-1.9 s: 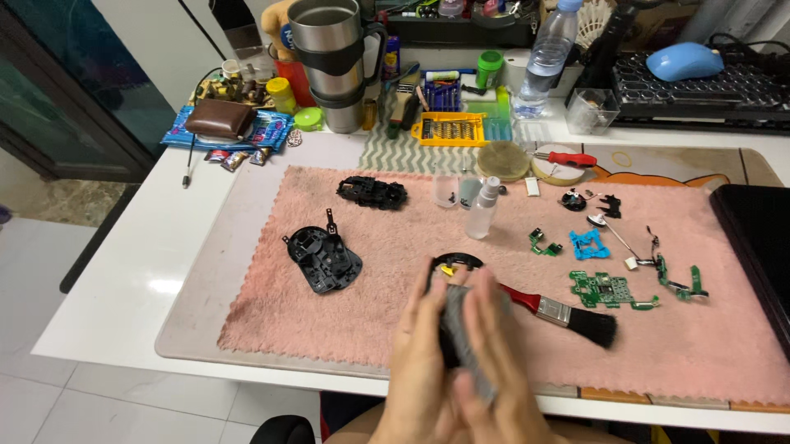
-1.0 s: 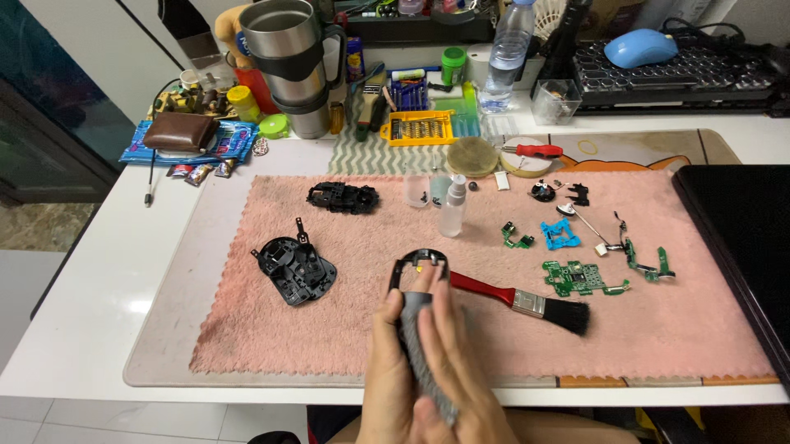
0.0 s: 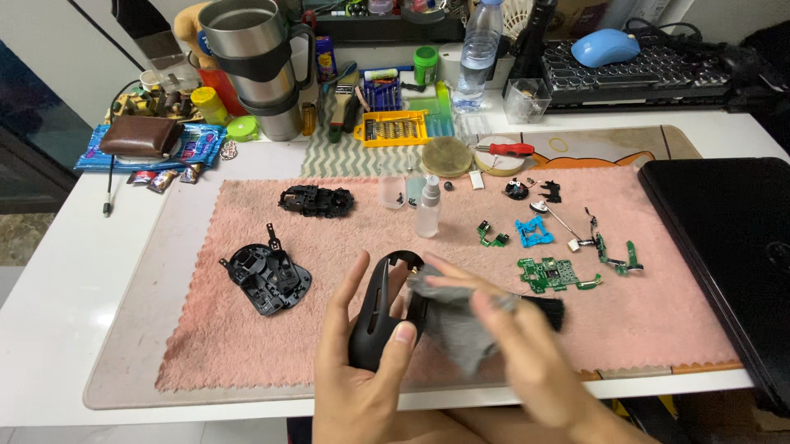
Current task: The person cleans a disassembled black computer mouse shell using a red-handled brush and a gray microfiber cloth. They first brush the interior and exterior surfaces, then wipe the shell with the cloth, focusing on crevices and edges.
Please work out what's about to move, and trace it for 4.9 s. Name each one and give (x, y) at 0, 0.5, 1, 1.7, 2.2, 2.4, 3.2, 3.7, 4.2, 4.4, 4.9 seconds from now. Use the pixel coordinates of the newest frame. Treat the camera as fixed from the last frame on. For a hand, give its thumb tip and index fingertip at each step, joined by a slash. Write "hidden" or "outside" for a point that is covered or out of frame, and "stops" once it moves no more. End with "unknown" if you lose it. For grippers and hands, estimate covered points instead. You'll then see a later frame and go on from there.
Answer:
black mouse top shell: (386, 312) (407, 332) (419, 349) (413, 355) (414, 363) (406, 366) (412, 357) (398, 356) (401, 351) (402, 350) (388, 336)
gray microfiber cloth: (462, 321) (483, 297) (486, 294) (465, 320) (465, 309) (457, 317) (498, 279) (450, 320) (462, 322) (464, 323) (494, 302)
left hand: (405, 326)/(365, 260) (386, 332)/(401, 277) (413, 337)/(421, 289) (420, 347)/(425, 296) (405, 343)/(426, 298) (405, 342)/(424, 304) (400, 342)/(422, 299) (397, 336)/(408, 292) (400, 339)/(405, 290) (413, 347)/(411, 290) (388, 332)/(389, 278)
right hand: (480, 293)/(421, 284) (496, 294)/(458, 250) (505, 285)/(460, 265) (472, 326)/(443, 320) (480, 311)/(442, 296) (485, 321)/(438, 312) (527, 241)/(489, 244) (485, 330)/(429, 301) (478, 327)/(449, 315) (462, 328)/(448, 304) (506, 271)/(470, 277)

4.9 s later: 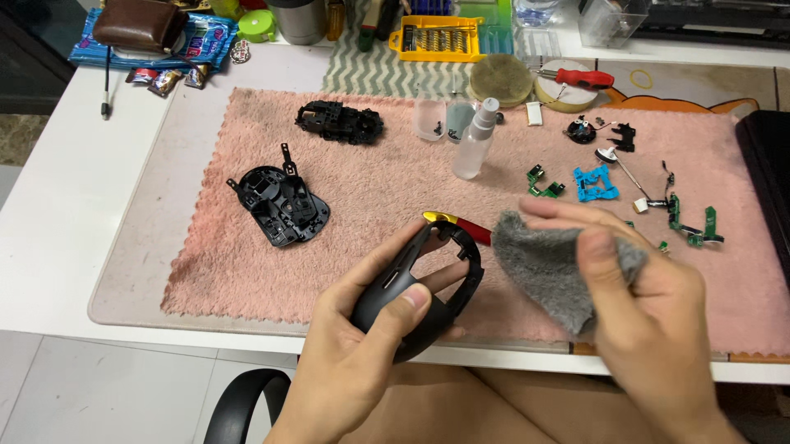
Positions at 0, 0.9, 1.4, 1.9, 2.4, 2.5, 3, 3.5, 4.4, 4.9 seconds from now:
black mouse top shell: (418, 291) (429, 294) (452, 303) (421, 284) (450, 306) (458, 311) (438, 320) (445, 329) (453, 335) (455, 322)
gray microfiber cloth: (555, 266) (509, 283) (506, 291) (569, 243) (557, 244) (539, 244) (494, 302) (487, 299) (497, 282) (512, 277)
left hand: (421, 288)/(424, 223) (458, 312)/(434, 226) (474, 323)/(463, 247) (425, 288)/(426, 221) (428, 292)/(448, 241) (439, 300)/(458, 253) (467, 333)/(448, 289) (474, 350)/(451, 300) (466, 369)/(463, 312) (468, 359)/(451, 270)
right hand: (583, 230)/(525, 231) (518, 276)/(473, 257) (522, 306)/(481, 262) (615, 193)/(583, 204) (600, 205)/(595, 252) (577, 222)/(536, 216) (489, 294)/(482, 263) (492, 286)/(477, 264) (530, 295)/(521, 286) (537, 276)/(517, 256)

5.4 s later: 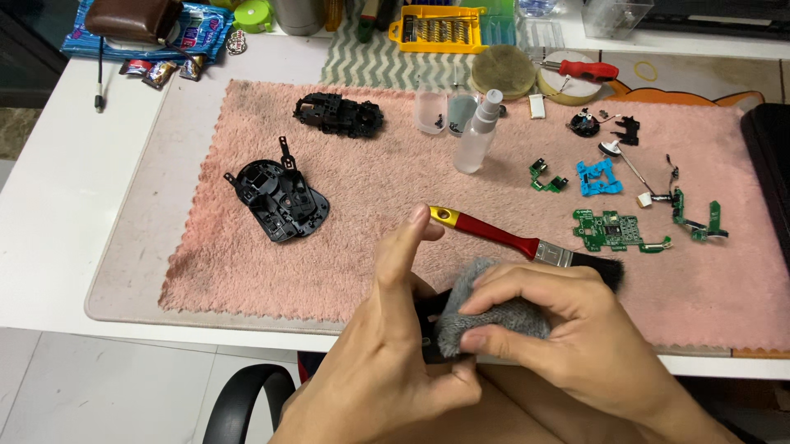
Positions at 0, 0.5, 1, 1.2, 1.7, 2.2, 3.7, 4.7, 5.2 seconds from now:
black mouse top shell: (444, 328) (462, 336) (442, 351) (448, 337) (461, 348) (458, 339) (472, 341) (437, 287) (422, 281)
gray microfiber cloth: (489, 311) (505, 301) (496, 345) (490, 349) (505, 320) (483, 303) (496, 284) (475, 262) (441, 297)
left hand: (466, 358)/(419, 216) (474, 366)/(419, 199) (460, 391)/(424, 211) (463, 393)/(452, 223) (463, 379)/(424, 209) (464, 371)/(417, 202) (470, 383)/(426, 208) (466, 306)/(477, 246) (377, 254)/(452, 228)
right hand: (460, 342)/(464, 319) (510, 282)/(496, 265) (473, 360)/(458, 344) (445, 377)/(480, 360) (498, 316)/(460, 283) (515, 281)/(471, 277) (515, 265)/(500, 245) (528, 288)/(466, 258) (476, 346)/(412, 320)

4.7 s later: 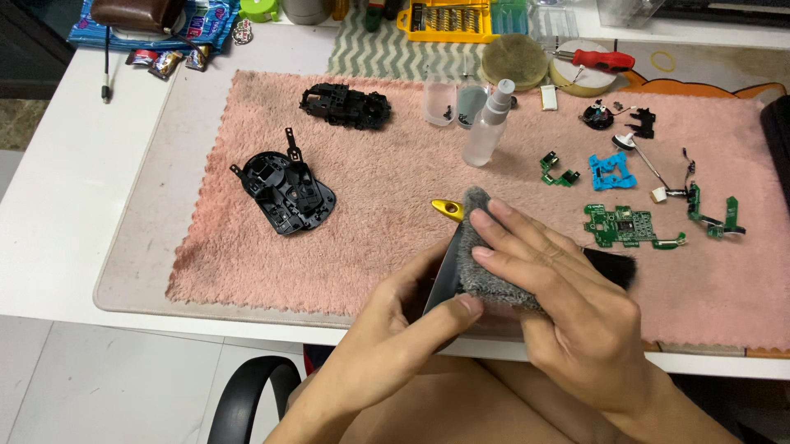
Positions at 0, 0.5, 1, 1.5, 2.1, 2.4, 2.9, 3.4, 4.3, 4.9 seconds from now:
black mouse top shell: (447, 281) (431, 275) (393, 267) (416, 255) (441, 283) (433, 303) (436, 283) (449, 299) (451, 289) (480, 334)
gray microfiber cloth: (486, 257) (451, 291) (493, 310) (433, 311) (559, 239) (454, 286) (466, 335) (628, 220) (541, 257) (579, 245)
left hand: (476, 301)/(488, 239) (387, 247)/(462, 221) (357, 226)/(396, 220) (369, 232)/(439, 225) (446, 268)/(434, 212) (407, 254)/(437, 215) (377, 239)/(453, 231) (395, 236)/(476, 235) (468, 278)/(444, 222) (444, 271)/(520, 299)
right hand: (540, 283)/(477, 252) (487, 341)/(421, 314) (526, 297)/(486, 274) (444, 376)/(392, 339) (583, 256)/(560, 226) (466, 343)/(436, 284) (504, 325)/(466, 295) (689, 214)/(669, 159) (549, 255)/(517, 253) (612, 198)/(586, 189)

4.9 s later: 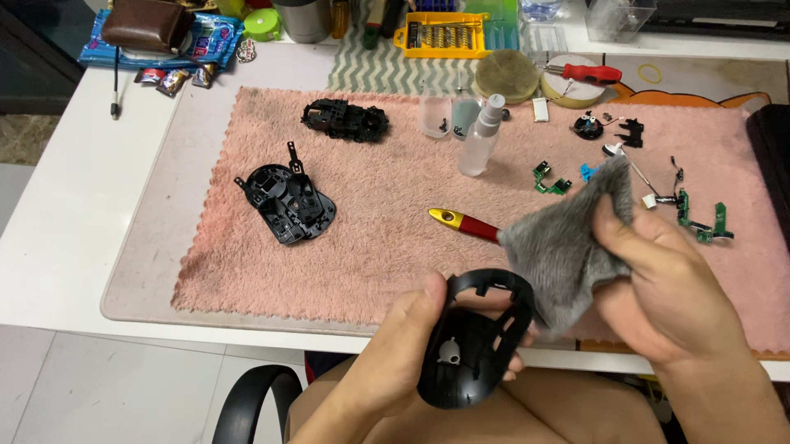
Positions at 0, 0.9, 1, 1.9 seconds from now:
black mouse top shell: (475, 338) (453, 339) (460, 343) (426, 287)
gray microfiber cloth: (570, 252) (522, 278) (514, 276) (483, 254)
left hand: (439, 278)/(513, 304) (441, 261)/(500, 305) (443, 270)/(500, 299) (432, 269)/(448, 263)
right hand: (600, 206)/(575, 198) (506, 284)/(486, 268) (503, 278)/(486, 271) (483, 297)/(453, 276)

